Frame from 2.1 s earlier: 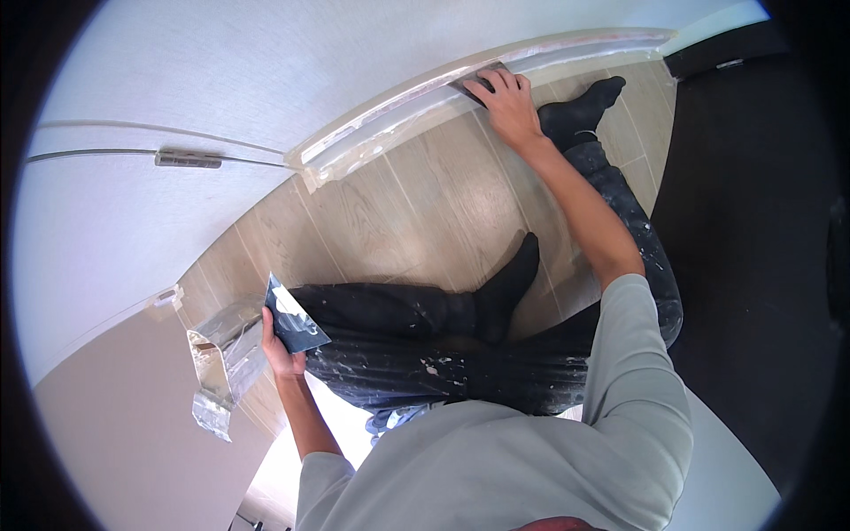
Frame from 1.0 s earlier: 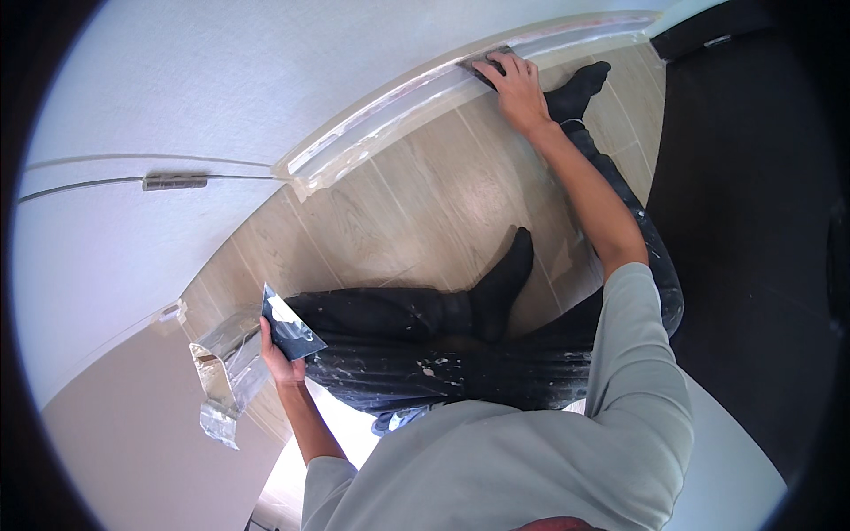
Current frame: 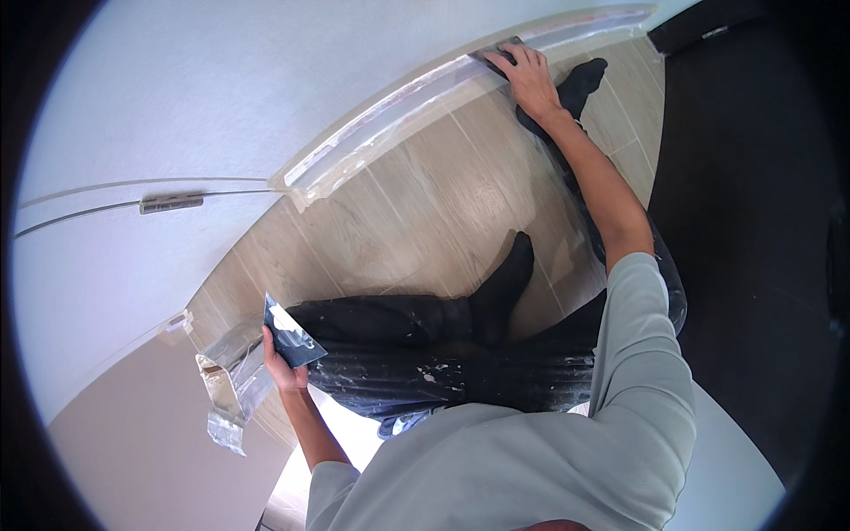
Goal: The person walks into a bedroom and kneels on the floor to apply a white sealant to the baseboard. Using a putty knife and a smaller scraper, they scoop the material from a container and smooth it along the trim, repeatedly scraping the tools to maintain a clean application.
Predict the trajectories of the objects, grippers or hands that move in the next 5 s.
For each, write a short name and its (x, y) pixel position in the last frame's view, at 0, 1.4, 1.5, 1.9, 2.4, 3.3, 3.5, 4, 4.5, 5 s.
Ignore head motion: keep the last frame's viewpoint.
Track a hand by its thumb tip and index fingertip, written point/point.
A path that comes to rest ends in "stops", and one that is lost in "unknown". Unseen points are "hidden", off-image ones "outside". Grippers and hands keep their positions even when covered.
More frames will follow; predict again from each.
wide blue putty knife: (290, 337) (326, 259) (331, 257) (330, 255) (331, 256) (330, 255) (329, 254) (337, 257) (329, 276) (329, 284)
small gray metal scraper: hidden (533, 77) (538, 63) (526, 54) (503, 50) (418, 94) (396, 105) (352, 245) (408, 239) (410, 260)
left hand: (263, 328)/(277, 316) (299, 242)/(319, 235) (303, 238)/(321, 232) (302, 234)/(322, 229) (301, 235)/(322, 231) (300, 235)/(320, 228) (299, 233)/(319, 226) (314, 234)/(335, 230) (287, 266)/(313, 249) (298, 303)/(336, 275)

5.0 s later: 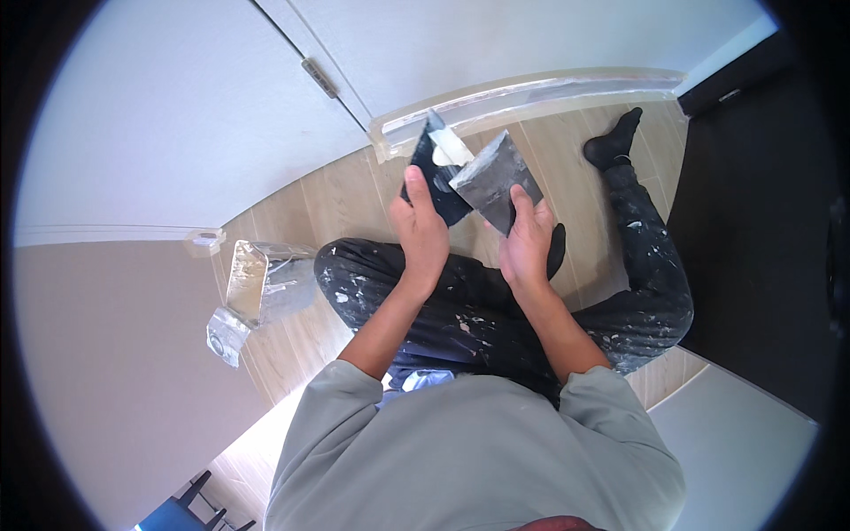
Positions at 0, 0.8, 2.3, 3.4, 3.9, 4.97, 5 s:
wide blue putty knife: (437, 173) (435, 219) (329, 257) (319, 258) stops
small gray metal scraper: (497, 182) (468, 230) (450, 151) (435, 135) (431, 140) (442, 131) (443, 130)
left hand: (413, 171)/(438, 176) (420, 191)/(449, 194) (312, 234)/(327, 244) (305, 237)/(316, 246) stops
right hand: (519, 185)/(508, 180) (496, 253)/(470, 245) (443, 161)/(445, 138) (421, 153)/(416, 134) (418, 160)/(416, 141) (429, 150)/(426, 130) (430, 148)/(428, 128)

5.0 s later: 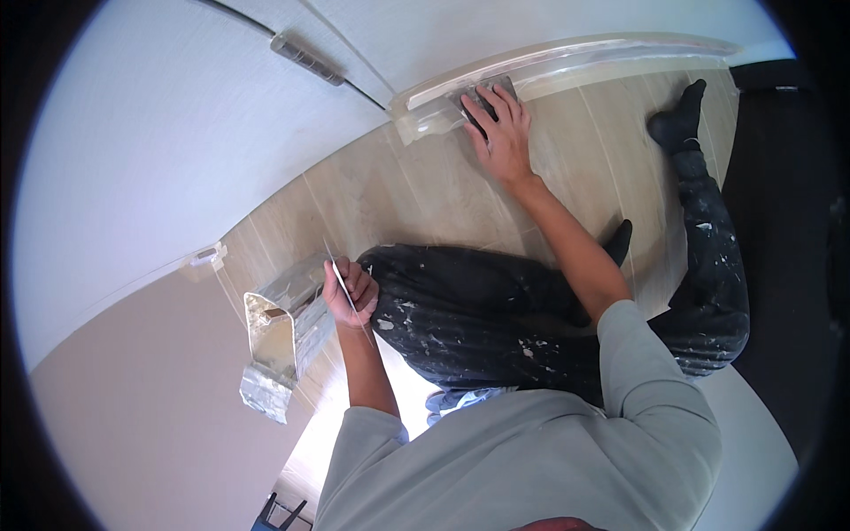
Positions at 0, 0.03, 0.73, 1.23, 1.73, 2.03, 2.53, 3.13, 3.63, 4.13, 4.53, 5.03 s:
small gray metal scraper: (487, 102) (490, 100) (494, 96) (511, 86) (508, 83) (518, 90) (527, 78) (534, 76) (541, 74) (548, 73) stops
right hand: (470, 127)/(466, 102) (473, 123)/(469, 99) (481, 119)/(475, 96) (496, 110)/(491, 85) (498, 109)/(492, 84) (504, 113)/(499, 89) (514, 101)/(509, 77) unknown

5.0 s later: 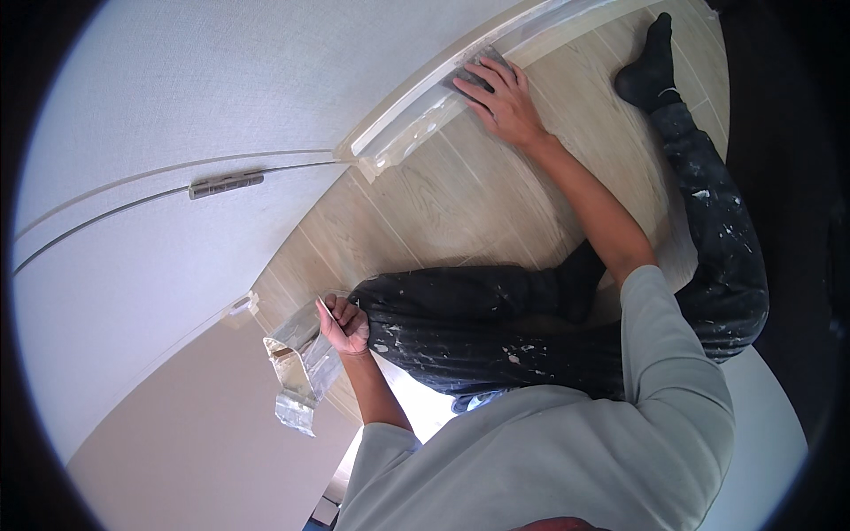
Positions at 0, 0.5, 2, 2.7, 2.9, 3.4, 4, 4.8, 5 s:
wide blue putty knife: (332, 316) (330, 316) (444, 316) (385, 322) (376, 320) (374, 324) stops
small gray metal scraper: (478, 76) (487, 59) (536, 295) (512, 75) (495, 66) (485, 62) (497, 61) (511, 47) (512, 47)
left hand: (313, 302)/(327, 304) (313, 301)/(326, 305) (416, 294)/(427, 261) (359, 312)/(372, 300) (352, 312)/(363, 298) stops
right hand: (473, 103)/(459, 82) (483, 87)/(470, 65) (590, 327)/(530, 332) (509, 102)/(495, 77) (492, 91)/(479, 69) (481, 90)/(471, 69) (493, 89)/(482, 67) (506, 72)/(496, 50) (507, 73)/(497, 51)

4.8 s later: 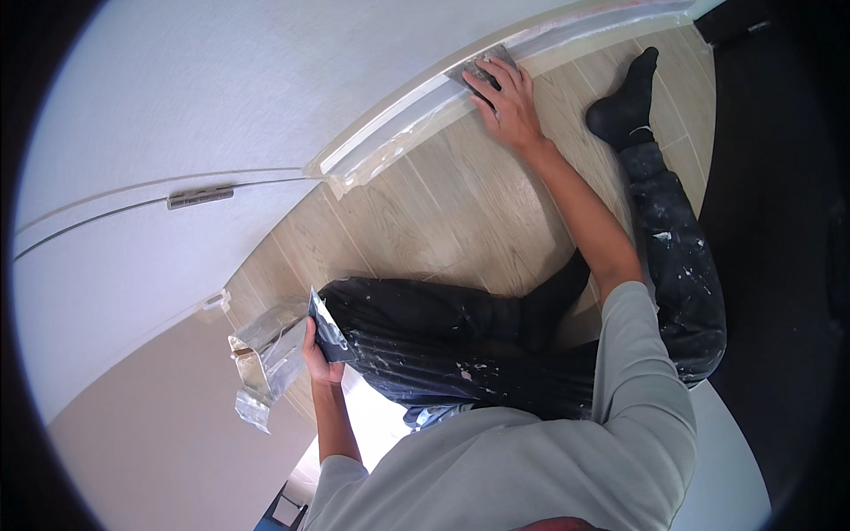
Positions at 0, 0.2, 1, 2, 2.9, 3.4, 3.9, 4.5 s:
wide blue putty knife: (328, 332) (328, 332) (327, 332) (350, 312) (332, 329) stops
small gray metal scraper: (483, 73) (485, 72) (501, 72) (489, 100) (513, 78) (487, 79) (465, 96) (402, 153)
left hand: (310, 318)/(322, 305) (309, 318)/(322, 306) (310, 318)/(322, 305) (327, 298)/(341, 288) (310, 321)/(321, 310) stops
right hand: (477, 98)/(468, 75) (478, 99)/(470, 76) (496, 94)/(486, 72) (492, 134)/(481, 109) (515, 95)/(513, 66) (487, 106)/(486, 67) (459, 116)/(455, 85) (418, 172)/(401, 147)

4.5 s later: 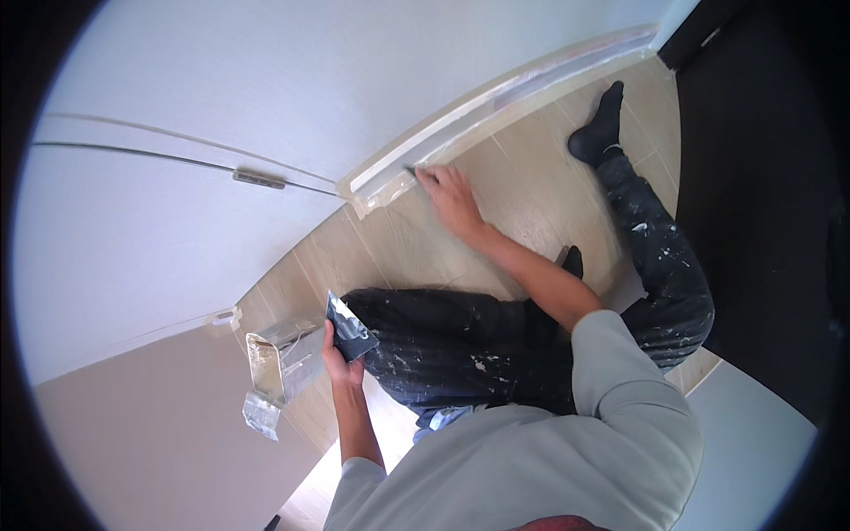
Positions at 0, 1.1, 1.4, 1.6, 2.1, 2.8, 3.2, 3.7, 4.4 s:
wide blue putty knife: (349, 331) (481, 282) (523, 317) (519, 296) (511, 298) (462, 265) (381, 321) (374, 320) (372, 321)
small gray metal scraper: (421, 175) (549, 253) (589, 224) (639, 282) (607, 238) (546, 193) (527, 110) (513, 101) (509, 100)
left hand: (327, 322)/(339, 310) (457, 287)/(479, 268) (501, 302)/(510, 298) (482, 265)/(510, 262) (488, 264)/(510, 259) (442, 229)/(452, 229) (361, 306)/(373, 305) (355, 300)/(368, 298) (355, 301)/(369, 299)
right hand: (433, 191)/(420, 170) (580, 242)/(565, 228) (628, 222)/(607, 199) (620, 312)/(636, 276) (623, 263)/(600, 252) (580, 213)/(541, 212) (538, 129)/(518, 108) (518, 124)/(497, 106) (513, 122)/(493, 104)

